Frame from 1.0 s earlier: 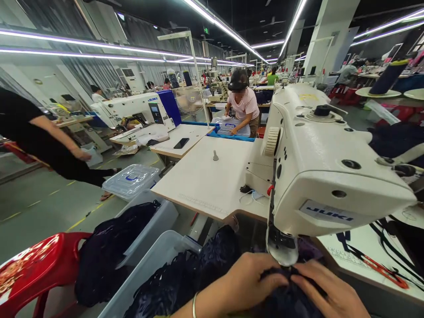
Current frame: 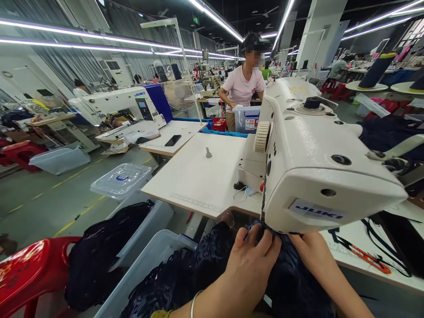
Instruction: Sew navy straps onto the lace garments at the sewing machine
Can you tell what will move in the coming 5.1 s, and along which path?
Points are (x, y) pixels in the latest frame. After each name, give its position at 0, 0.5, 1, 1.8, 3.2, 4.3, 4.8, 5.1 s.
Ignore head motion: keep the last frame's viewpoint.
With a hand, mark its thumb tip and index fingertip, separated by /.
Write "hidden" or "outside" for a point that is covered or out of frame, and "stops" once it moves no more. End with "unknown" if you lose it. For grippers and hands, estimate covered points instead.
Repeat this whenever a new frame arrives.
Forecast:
navy lace garment: (288, 278) (291, 277) (290, 278) (289, 277) (289, 277) (282, 264) (297, 273) (316, 305)
left hand: (270, 252)/(278, 238) (271, 250)/(279, 235) (273, 250)/(277, 235) (274, 253)/(279, 235) (275, 259)/(280, 238) (271, 252)/(278, 237) (278, 266)/(284, 251) (302, 302)/(304, 275)
right hand: (287, 226)/(286, 234) (286, 223)/(279, 220) (286, 225)/(279, 218) (288, 226)/(293, 242) (288, 228)/(290, 235) (288, 225)/(278, 220) (314, 251)/(296, 255) (337, 303)/(322, 295)

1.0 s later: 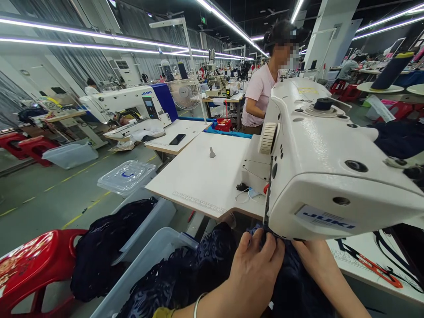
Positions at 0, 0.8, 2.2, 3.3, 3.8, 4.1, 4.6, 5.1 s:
navy lace garment: (293, 284) (291, 283) (291, 284) (284, 269) (300, 281) (320, 315) (308, 298) (306, 298)
left hand: (275, 255)/(280, 240) (277, 258)/(282, 240) (277, 264)/(283, 242) (274, 256)/(281, 241) (281, 272)/(287, 256) (305, 311)/(308, 283) (277, 253)/(278, 255) (287, 269)/(279, 247)
right hand: (290, 230)/(283, 222) (291, 231)/(297, 247) (292, 233)/(293, 240) (291, 229)/(281, 223) (319, 258)/(299, 261) (342, 315)/(327, 305) (341, 223)/(345, 228) (344, 223)/(348, 222)

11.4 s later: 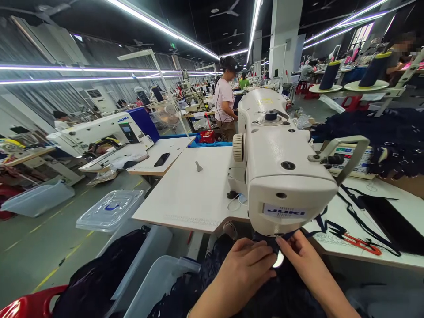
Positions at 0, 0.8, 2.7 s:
navy lace garment: (285, 292) (295, 287) (293, 285)
navy strap: (286, 236) (275, 241) (270, 239)
left hand: (276, 273)/(279, 258) (284, 268)/(276, 247) (284, 272)/(276, 246)
right hand: (278, 236)/(280, 237) (276, 224)/(272, 226) unknown

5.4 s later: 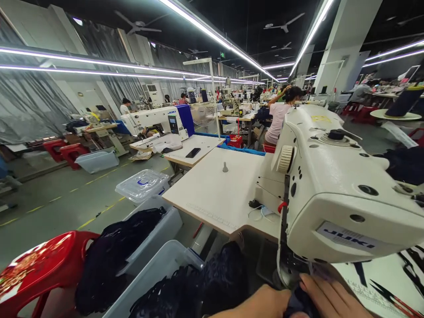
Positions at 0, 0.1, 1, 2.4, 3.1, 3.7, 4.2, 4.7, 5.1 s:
navy lace garment: (301, 306) (301, 303) outside (329, 315) outside outside outside stops
left hand: outside (286, 297)/(279, 292) (305, 300)/(309, 274) (311, 306)/(308, 271) (304, 313)/(293, 270) (290, 285)/(303, 276) (288, 283)/(301, 274) stops

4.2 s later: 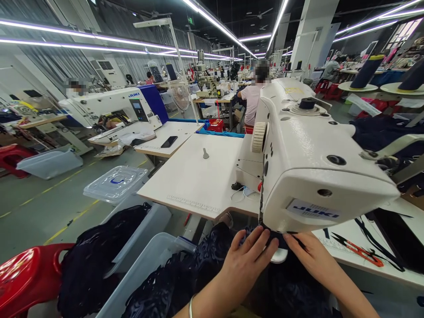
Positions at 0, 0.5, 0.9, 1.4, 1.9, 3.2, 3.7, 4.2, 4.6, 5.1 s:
navy lace garment: (288, 283) (289, 283) (288, 282) (287, 279) (286, 280) (317, 286) (314, 287) (280, 292) (277, 300) (280, 304)
navy strap: hidden hidden hidden hidden hidden (233, 262) (188, 233) (246, 246) (273, 259) (277, 266)
left hand: (266, 255)/(276, 244) (266, 255)/(277, 243) (266, 256)/(277, 243) (266, 255)/(275, 243) (267, 259)/(274, 244) (232, 259)/(222, 271) (181, 233)/(179, 235) (240, 235)/(238, 237) (273, 263)/(274, 266) (270, 267)/(279, 269)

